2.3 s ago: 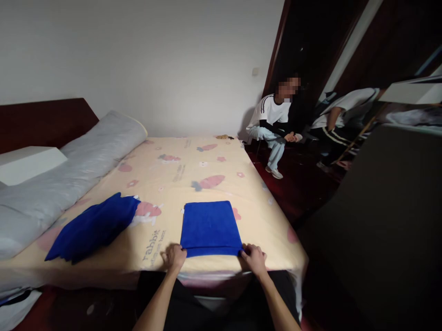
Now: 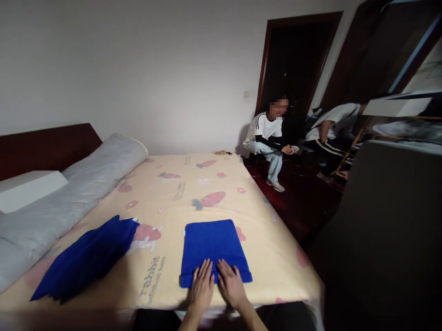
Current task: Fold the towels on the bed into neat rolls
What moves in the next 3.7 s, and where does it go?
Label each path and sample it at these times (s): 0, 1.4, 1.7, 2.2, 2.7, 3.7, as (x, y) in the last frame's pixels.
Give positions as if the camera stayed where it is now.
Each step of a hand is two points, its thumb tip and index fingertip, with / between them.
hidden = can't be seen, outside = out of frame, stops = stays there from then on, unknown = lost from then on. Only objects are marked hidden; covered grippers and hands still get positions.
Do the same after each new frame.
left hand: (210, 276)/(214, 262) (180, 268)/(181, 254) (204, 284)/(209, 266) (185, 291)/(192, 273) (184, 282)/(191, 271) (193, 286)/(200, 276)
right hand: (220, 276)/(214, 263) (237, 258)/(237, 249) (223, 284)/(217, 268) (246, 288)/(237, 272) (247, 275)/(237, 271) (231, 285)/(223, 276)

